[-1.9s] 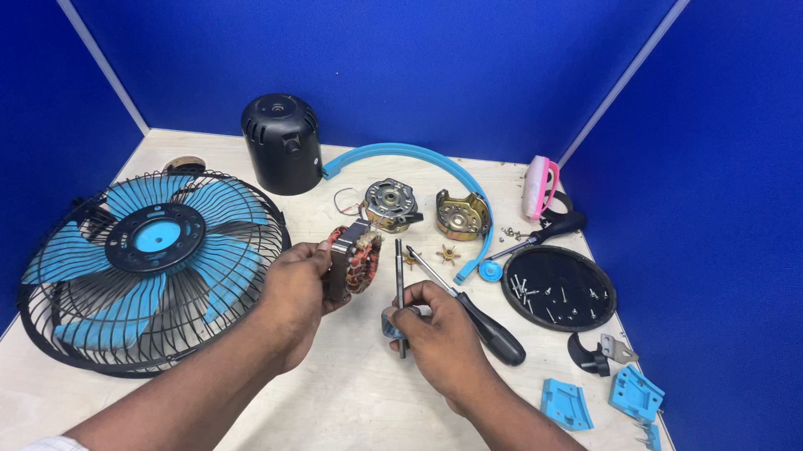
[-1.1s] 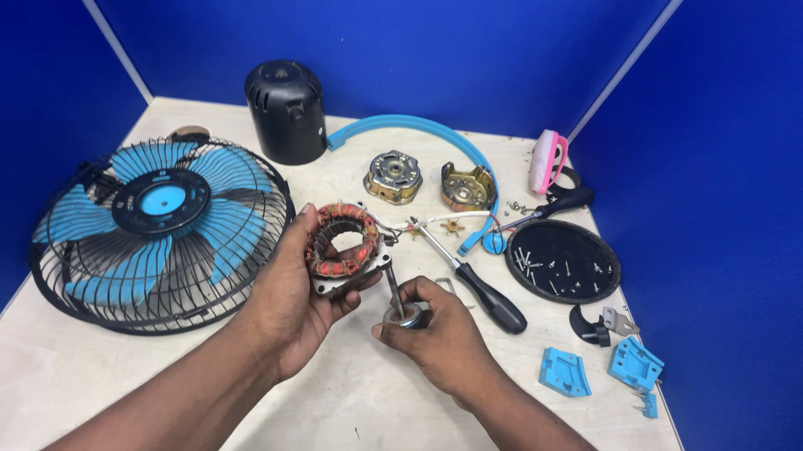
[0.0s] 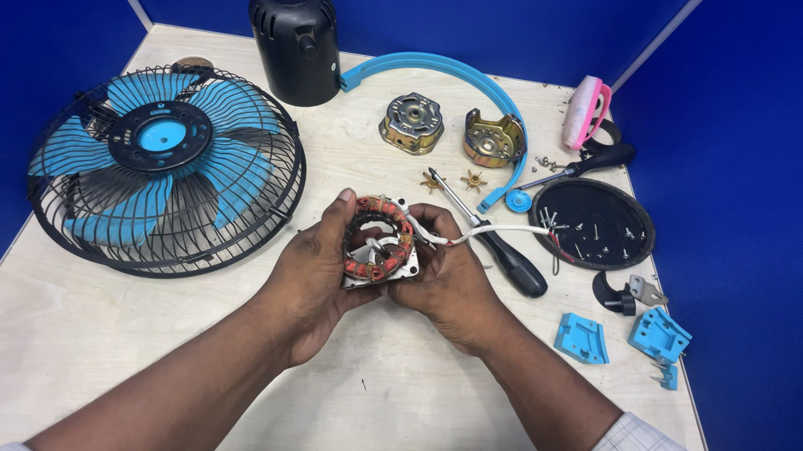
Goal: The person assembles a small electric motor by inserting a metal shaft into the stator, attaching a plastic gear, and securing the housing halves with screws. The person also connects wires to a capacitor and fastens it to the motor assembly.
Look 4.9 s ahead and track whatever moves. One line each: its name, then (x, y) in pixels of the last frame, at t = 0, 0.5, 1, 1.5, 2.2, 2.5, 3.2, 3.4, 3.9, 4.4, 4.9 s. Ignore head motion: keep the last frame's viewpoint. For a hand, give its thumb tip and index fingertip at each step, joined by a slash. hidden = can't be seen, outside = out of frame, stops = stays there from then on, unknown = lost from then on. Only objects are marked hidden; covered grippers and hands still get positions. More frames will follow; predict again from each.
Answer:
copper-wound motor stator with wires: (376, 242) (375, 252) (386, 256) (381, 253) (373, 234) (372, 222) (374, 231) (391, 220) (380, 211) (340, 150) (378, 187)
rotor with metal shaft: (380, 248) (383, 256) (387, 256) (382, 252) (376, 232) (389, 248) (392, 256) (394, 243) (382, 221) (396, 207) (377, 196)
black box capacitor: hidden hidden (383, 210) (372, 210) (363, 195) (360, 189) (364, 198) (374, 190) (423, 184) hidden hidden
left hand: (347, 184)/(386, 222) (353, 212)/(372, 238) (377, 228)/(383, 248) (367, 230)/(381, 247) (366, 222)/(353, 220) (382, 241)/(359, 209) (384, 243)/(357, 218) (386, 230)/(362, 189) (395, 224)/(390, 193) (364, 164)/(355, 139) (396, 211)/(372, 169)
right hand: (386, 290)/(400, 210) (406, 256)/(404, 231) (416, 248)/(403, 237) (415, 243)/(405, 231) (426, 220)/(421, 240) (392, 234)/(401, 250) (392, 267)/(383, 278) (401, 256)/(390, 269) (412, 242)/(402, 260) (425, 222)/(430, 258) (411, 209)/(414, 248)

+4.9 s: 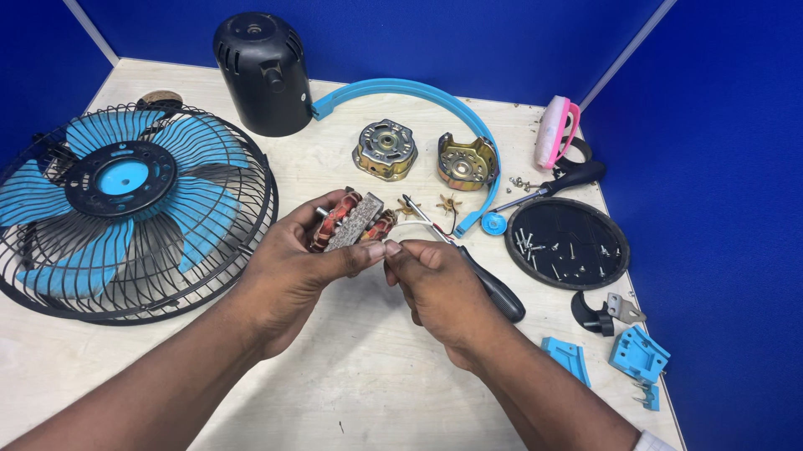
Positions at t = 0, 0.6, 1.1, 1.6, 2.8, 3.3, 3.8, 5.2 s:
copper-wound motor stator with wires: (354, 225) (358, 234) (344, 230) (341, 248) (346, 237) (319, 196) (311, 226) (401, 278)
rotor with metal shaft: (354, 234) (363, 248) (365, 243) (356, 259) (359, 244) (323, 196) (313, 226) (392, 275)
black box capacitor: hidden hidden hidden (333, 210) (333, 202) hidden hidden (351, 245)
left hand: (371, 251)/(348, 205) (365, 247)/(363, 223) (359, 237)/(335, 197) (348, 240)/(360, 242) (343, 212)/(356, 239) (269, 165)/(320, 174) (257, 189)/(314, 204) (398, 268)/(347, 231)
right hand: (388, 245)/(393, 285) (410, 238)/(386, 288) (428, 238)/(407, 250) (430, 251)/(415, 268) (457, 208)/(455, 199) (425, 212)/(415, 206) (392, 277)/(385, 271) (411, 298)/(387, 309)

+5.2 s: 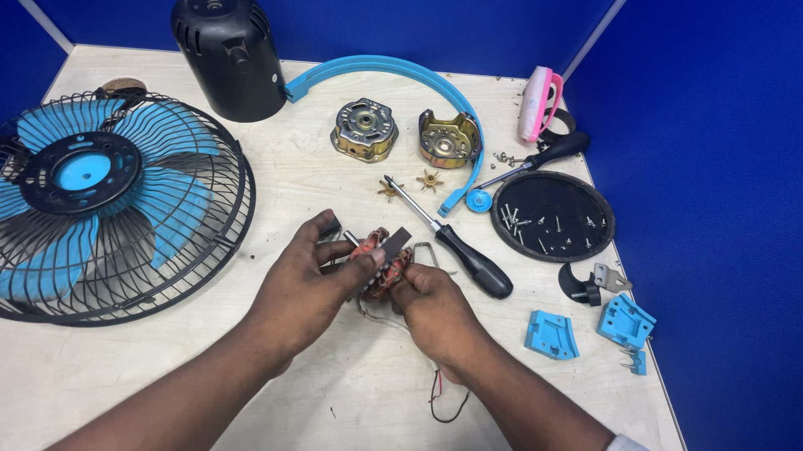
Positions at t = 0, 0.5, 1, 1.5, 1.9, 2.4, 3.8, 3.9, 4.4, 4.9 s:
copper-wound motor stator with wires: (383, 262) (390, 267) (392, 263) (399, 262) (399, 267) (397, 267) (371, 260) (368, 258) (364, 255) (358, 248)
rotor with metal shaft: (374, 259) (389, 263) (391, 260) (398, 259) (397, 263) (395, 264) (380, 259) (377, 258) (372, 256) (375, 251)
tan star-shaped plastic gear: (390, 189) (390, 189) (381, 204) (341, 210) (369, 222) (368, 219) hidden hidden hidden hidden
large black-handled screwdriver: (454, 242) (454, 242) (456, 244) (460, 226) stops
black box capacitor: (330, 231) (325, 237) (320, 244) (314, 251) hidden hidden hidden hidden hidden hidden
left hand: (377, 253)/(325, 216) (388, 200)/(382, 160) (382, 218)/(379, 180) (333, 213)/(334, 198) (360, 231)/(370, 223) (361, 225)/(371, 217) (349, 261)/(360, 255) (350, 258)/(361, 254) (339, 253)/(350, 248) (363, 273)/(355, 251)
right hand: (395, 282)/(372, 294) (406, 289)/(387, 294) (411, 283)/(397, 298) (409, 281)/(396, 294) (404, 281)/(393, 294) (402, 283)/(393, 297) (398, 272)/(392, 248) (394, 272)/(391, 247) (384, 272)/(382, 251) (396, 250)/(378, 243)

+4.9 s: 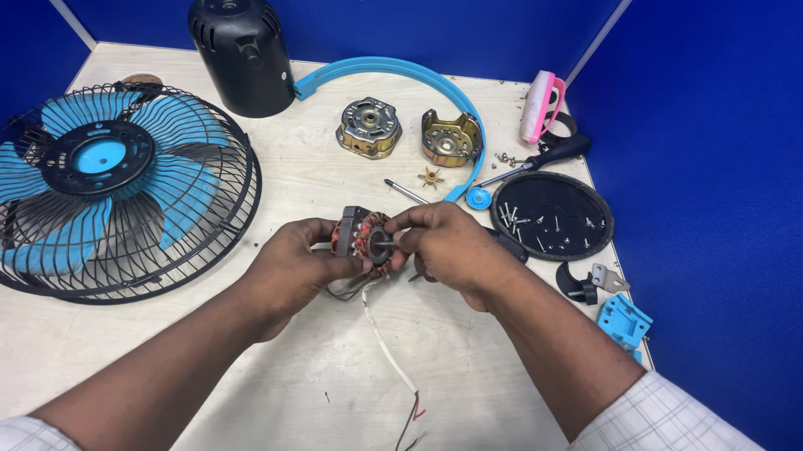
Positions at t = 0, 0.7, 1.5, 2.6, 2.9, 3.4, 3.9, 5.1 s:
copper-wound motor stator with wires: (363, 241) (352, 247) (341, 234) (345, 227) (351, 225) (358, 226) (375, 226) (381, 234)
rotor with metal shaft: (379, 244) (362, 250) (353, 231) (363, 230) (373, 235) (375, 235) stops
tan star-shaped plastic gear: (430, 178) (430, 178) (423, 177) (419, 228) (396, 236) (382, 235) hidden hidden
left hand: (367, 264)/(360, 244) (353, 252)/(313, 207) (342, 238)/(300, 205) (365, 236)/(313, 205) (380, 241)/(329, 206) (382, 248)/(345, 201) (394, 265)/(362, 200) (342, 235)/(351, 224)
right hand: (399, 243)/(382, 237) (430, 196)/(426, 193) (415, 188)/(424, 175) (414, 242)/(414, 220) (396, 253)/(407, 239) (392, 244)/(395, 232) (400, 244)/(397, 242) (407, 252)/(395, 251)

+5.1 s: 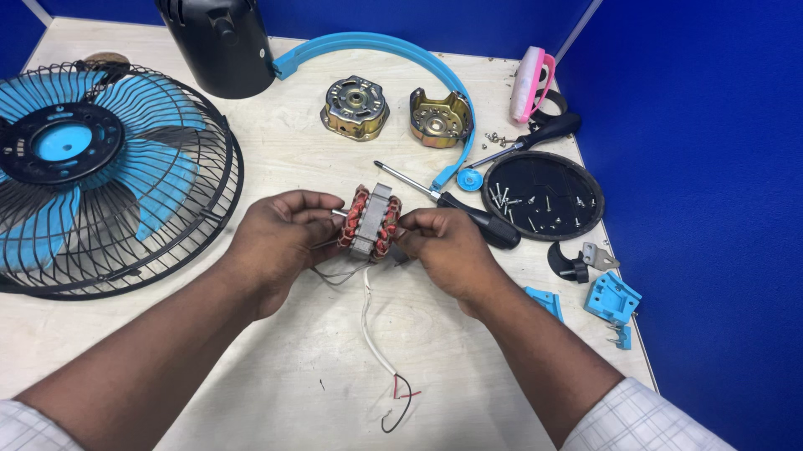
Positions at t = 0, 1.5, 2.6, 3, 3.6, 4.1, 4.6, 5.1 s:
copper-wound motor stator with wires: (371, 222) (382, 239) (373, 254) (351, 240) (357, 248) (334, 223) (329, 220) (311, 226)
rotor with metal shaft: (371, 223) (376, 238) (372, 254) (380, 246) (375, 251) (363, 223) (359, 221) (338, 225)
tan star-shaped plastic gear: hidden hidden hidden (388, 248) (374, 236) (362, 225) (354, 223) (330, 225)
black box capacitor: hidden (317, 301) (327, 314) (314, 323) (312, 316) (317, 313) stops
left hand: (332, 224)/(340, 211) (339, 228)/(349, 233) (365, 266)/(346, 219) (343, 241)/(329, 216) (353, 255)/(345, 241) (322, 213)/(328, 220) (311, 206)/(330, 214) (289, 213)/(312, 222)
right hand: (399, 239)/(386, 238) (391, 259)/(375, 253) (390, 265)/(380, 269) (395, 254)/(388, 264) (389, 259)/(383, 271) (448, 192)/(419, 213) (399, 226)/(393, 214) (423, 256)/(415, 237)

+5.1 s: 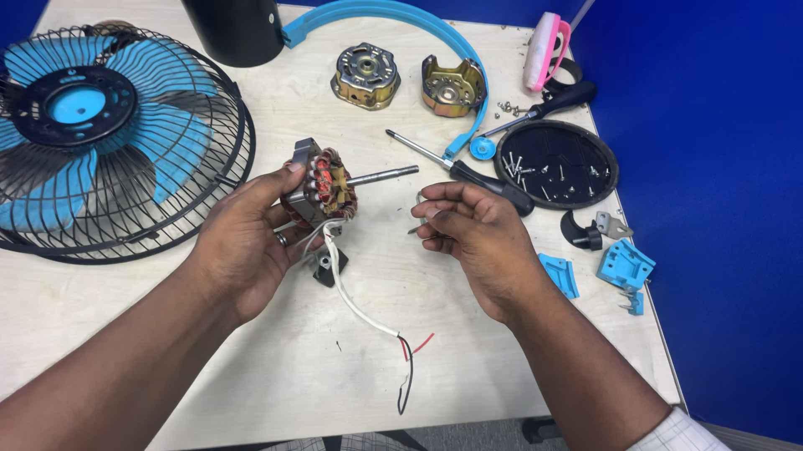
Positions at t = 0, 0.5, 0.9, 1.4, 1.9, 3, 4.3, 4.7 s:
copper-wound motor stator with wires: (319, 183) (314, 199) (307, 198) (308, 197) (310, 196) (345, 177) (396, 166) (411, 160)
rotor with metal shaft: (346, 183) (337, 193) (324, 189) (328, 184) (331, 180) (371, 167) (406, 169) (420, 158)
tan star-shaped plastic gear: (339, 183) (330, 195) (317, 192) (322, 188) (326, 186) (363, 170) (399, 168) (415, 160)
black box capacitor: (330, 267) (357, 282) (382, 271) (410, 255) (396, 251) (350, 275) (350, 275) (371, 247)
left hand: (297, 168)/(320, 181) (287, 185)/(310, 193) (271, 186)/(301, 194) (276, 182)/(300, 188) (280, 180)/(303, 189) (313, 158)/(345, 171) (390, 159)/(398, 171) (399, 152)/(401, 176)
right hand: (432, 216)/(424, 198) (352, 298)/(365, 252) (369, 298)/(371, 263) (405, 292)/(378, 250) (399, 279)/(390, 230) (380, 186)/(369, 197) (424, 172)/(405, 161) (441, 160)/(420, 148)

